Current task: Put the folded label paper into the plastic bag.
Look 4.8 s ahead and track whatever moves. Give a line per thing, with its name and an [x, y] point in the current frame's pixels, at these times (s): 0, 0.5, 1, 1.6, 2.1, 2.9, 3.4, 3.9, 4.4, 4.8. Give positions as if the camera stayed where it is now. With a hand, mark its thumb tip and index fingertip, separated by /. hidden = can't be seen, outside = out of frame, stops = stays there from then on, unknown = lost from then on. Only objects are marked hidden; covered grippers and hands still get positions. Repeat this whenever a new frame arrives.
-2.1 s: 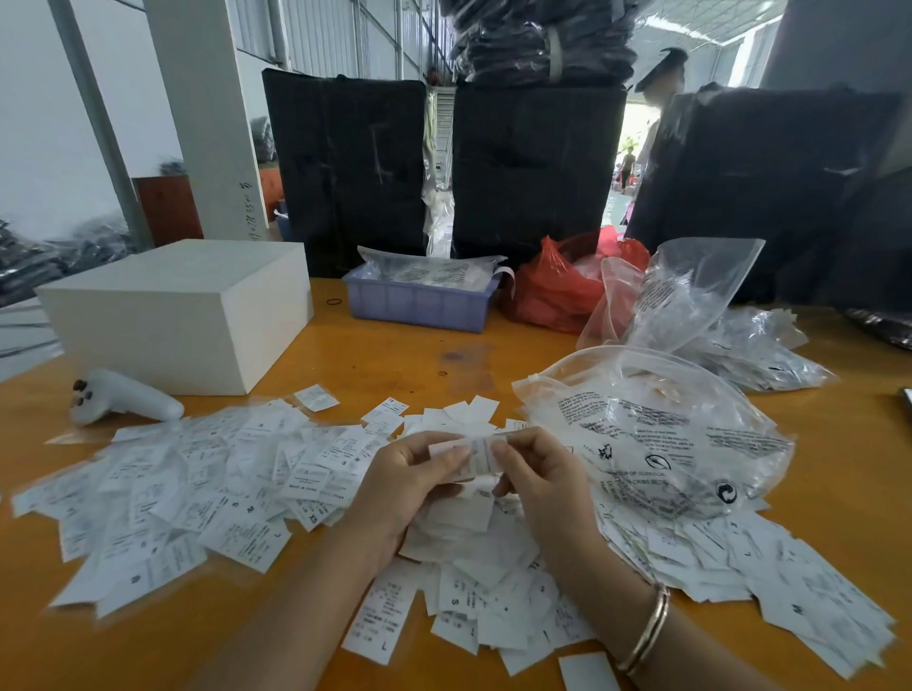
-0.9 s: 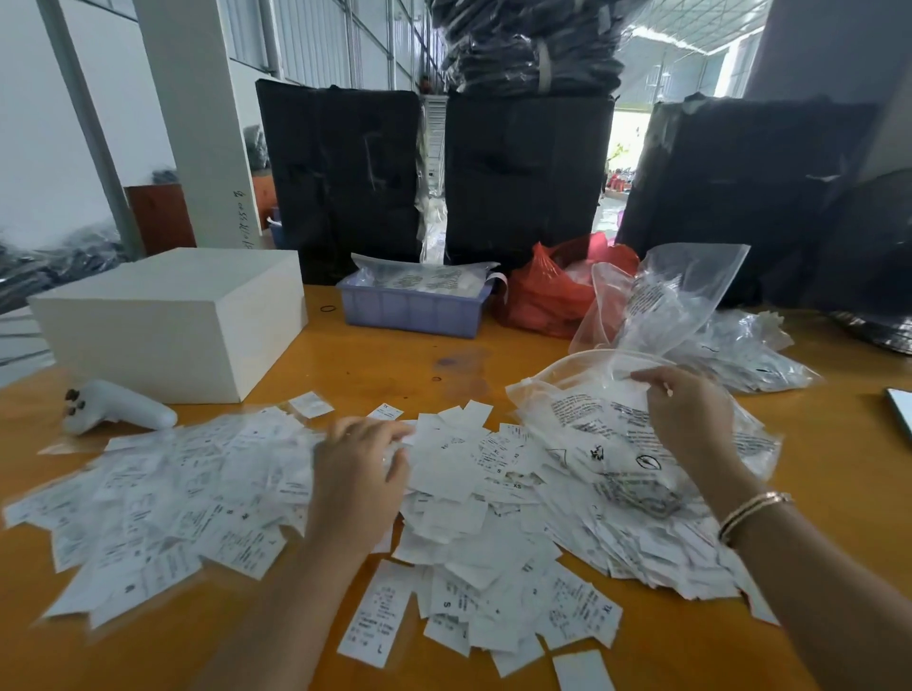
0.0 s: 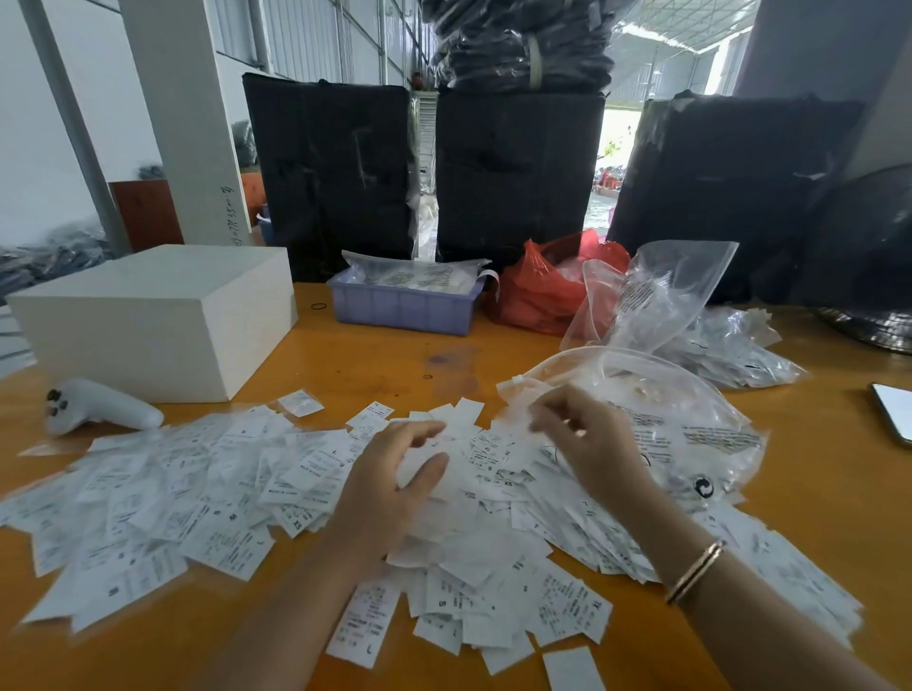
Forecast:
small clear plastic sleeve: [510, 425] [450, 452] [452, 455] [448, 449] [447, 449] [443, 448] [445, 465] [442, 462] [352, 435] hidden
white printed label paper: hidden hidden [492, 455] [498, 436] [510, 421] [480, 448] [465, 486] [452, 467] [352, 435] hidden
left hand: [451, 451]/[453, 424] [445, 454]/[450, 460] [440, 445]/[454, 440] [435, 443]/[456, 423] [437, 444]/[453, 418] [431, 436]/[443, 433] [447, 462]/[455, 445] [452, 462]/[458, 441] [353, 416]/[350, 398] [329, 441]/[338, 422]
right hand: [528, 412]/[529, 417] [501, 433]/[482, 421] [494, 445]/[483, 439] [497, 439]/[502, 439] [509, 432]/[493, 417] [493, 447]/[489, 467] [478, 483]/[473, 498] [465, 479]/[461, 481] [561, 387]/[540, 374] [604, 420]/[623, 432]

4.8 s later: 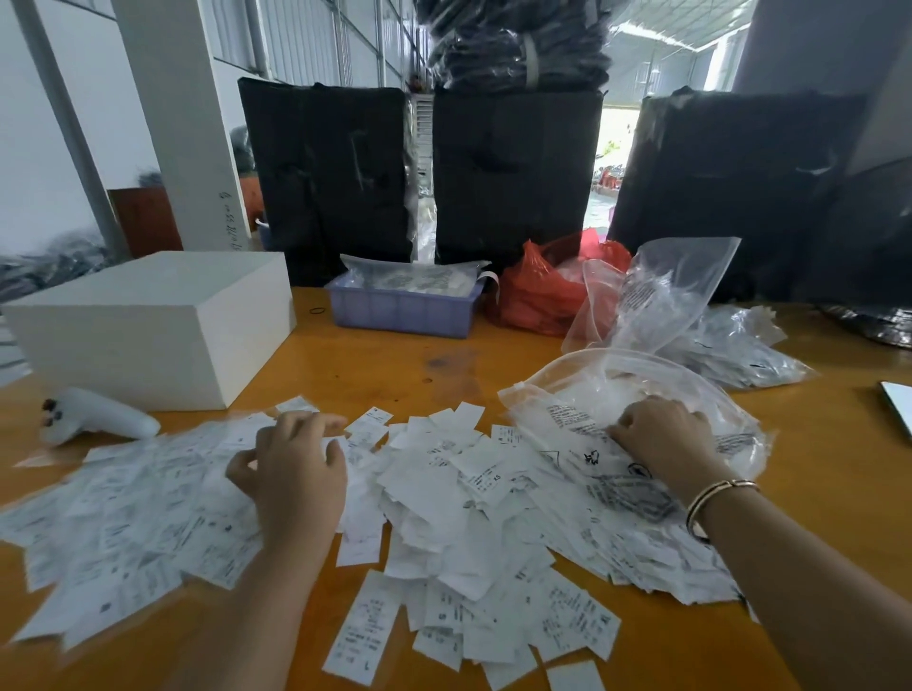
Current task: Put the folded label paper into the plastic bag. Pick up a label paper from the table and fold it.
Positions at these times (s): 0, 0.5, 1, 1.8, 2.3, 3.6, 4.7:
small clear plastic sleeve: hidden hidden hidden [606, 383] [458, 473] [460, 464] [421, 421]
left hand: [327, 449]/[335, 429] [403, 458]/[422, 455] [405, 462]/[426, 461] [406, 457]/[426, 457] [474, 486]/[481, 449] [451, 464]/[467, 457] [434, 444]/[430, 444]
right hand: [607, 423]/[626, 435] [625, 399]/[640, 427] [609, 421]/[626, 440] [618, 372]/[624, 404] [466, 489]/[452, 490] [471, 450]/[472, 468] [453, 468]/[447, 476]

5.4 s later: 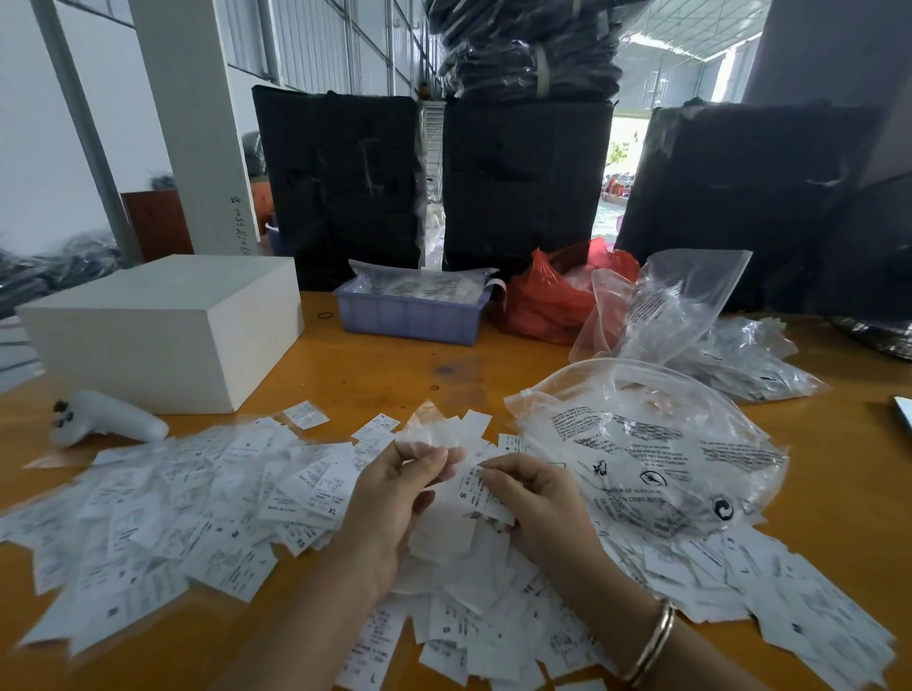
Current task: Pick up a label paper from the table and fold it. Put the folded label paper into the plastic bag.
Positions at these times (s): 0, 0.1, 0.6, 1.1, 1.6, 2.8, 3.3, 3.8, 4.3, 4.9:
small clear plastic sleeve: [430, 433] [431, 435] [441, 448] [437, 455] [430, 456] [428, 467] [451, 472] [458, 467] [347, 438] hidden
white printed label paper: [486, 489] [488, 487] [488, 475] [484, 472] [495, 468] [481, 482] [459, 475] [460, 469] [350, 440] hidden
left hand: [447, 452]/[435, 453] [451, 456]/[439, 456] [465, 467]/[467, 453] [461, 458]/[460, 459] [444, 447]/[446, 453] [468, 464]/[468, 454] [490, 472]/[478, 452] [459, 457]/[466, 449] [353, 438]/[336, 405] [435, 480]/[453, 477]
right hand: [477, 469]/[468, 473] [481, 467]/[472, 466] [489, 459]/[484, 464] [483, 464]/[483, 472] [489, 461]/[483, 471] [481, 467]/[479, 492] [485, 470]/[490, 483] [485, 467]/[490, 483] [501, 458]/[490, 458] [621, 406]/[617, 398]

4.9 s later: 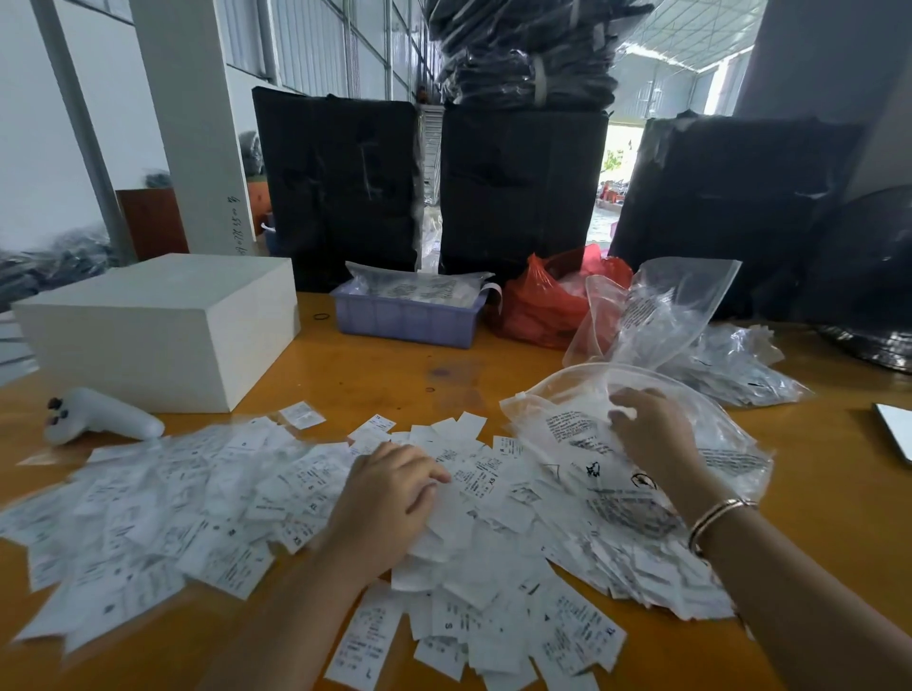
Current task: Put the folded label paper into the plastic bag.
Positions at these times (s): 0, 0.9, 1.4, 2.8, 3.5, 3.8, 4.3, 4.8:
small clear plastic sleeve: hidden [475, 454] [441, 461] [423, 448] [432, 449] [432, 450] [437, 473] [427, 471]
white printed label paper: hidden hidden hidden [489, 453] [488, 447] [485, 447] [464, 479] [428, 471]
left hand: [430, 481]/[448, 477] [462, 473]/[458, 430] [442, 457]/[449, 472] [422, 451]/[418, 429] [434, 453]/[425, 430] [431, 451]/[434, 434] [449, 463]/[453, 450] [456, 469]/[451, 450]
right hand: [612, 410]/[609, 401] [487, 435]/[488, 441] [471, 472]/[480, 463] [496, 459]/[496, 461] [477, 454]/[467, 473] [474, 455]/[472, 476] [452, 485]/[457, 508] [446, 483]/[453, 500]

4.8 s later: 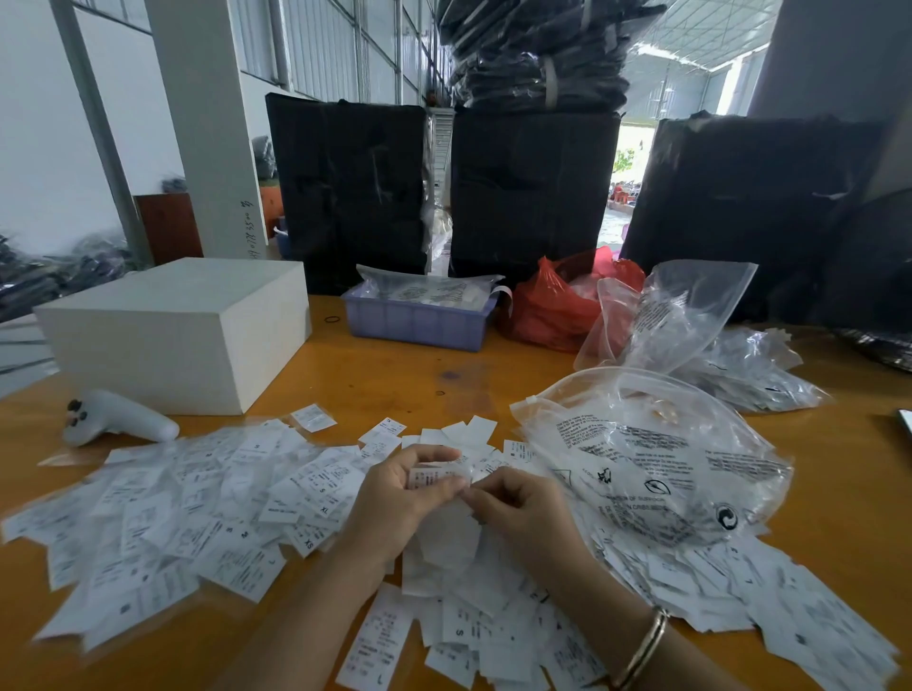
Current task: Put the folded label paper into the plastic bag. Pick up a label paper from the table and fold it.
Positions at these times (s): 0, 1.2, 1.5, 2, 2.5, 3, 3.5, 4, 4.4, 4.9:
small clear plastic sleeve: hidden hidden hidden hidden [614, 415] [626, 392] [470, 465] [446, 462] [449, 460] [460, 470]
left hand: [467, 474]/[462, 455] [417, 483]/[439, 459] [434, 484]/[458, 468] [438, 486]/[460, 474] [439, 483]/[461, 472] [440, 484]/[462, 474] [474, 481]/[474, 458] [442, 461]/[436, 450] [442, 458]/[434, 447] [461, 479]/[458, 461]
right hand: [457, 488]/[464, 505] [627, 419]/[630, 418] [612, 440]/[625, 444] [630, 410]/[634, 433] [620, 404]/[628, 422] [637, 399]/[625, 377] [468, 484]/[467, 454] [482, 482]/[479, 487] [510, 460]/[510, 491] [503, 467]/[503, 467]

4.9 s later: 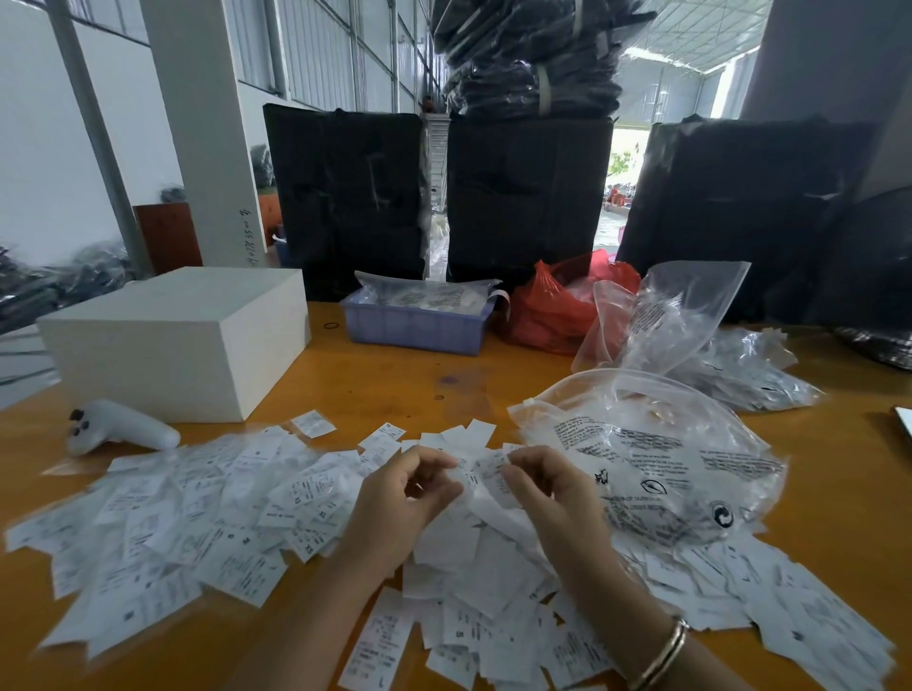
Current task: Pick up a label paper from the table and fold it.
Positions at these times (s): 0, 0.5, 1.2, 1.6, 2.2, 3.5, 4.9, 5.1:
small clear plastic sleeve: [459, 473] [464, 479] [466, 485] [461, 480] [453, 478] [467, 494] [363, 457] hidden
white printed label paper: [497, 477] [495, 489] [489, 498] [489, 494] [490, 481] [491, 496] [363, 457] hidden
left hand: [460, 482]/[456, 464] [464, 488]/[467, 471] [471, 484]/[478, 479] [461, 469]/[467, 478] [445, 458]/[454, 465] [473, 486]/[474, 484] [374, 446]/[373, 438] [323, 462]/[321, 445]
right hand: [501, 469]/[501, 470] [505, 467]/[496, 459] [482, 484]/[465, 476] [483, 484]/[471, 476] [505, 469]/[498, 445] [478, 492]/[475, 455] [509, 461]/[495, 447] [609, 409]/[593, 394]

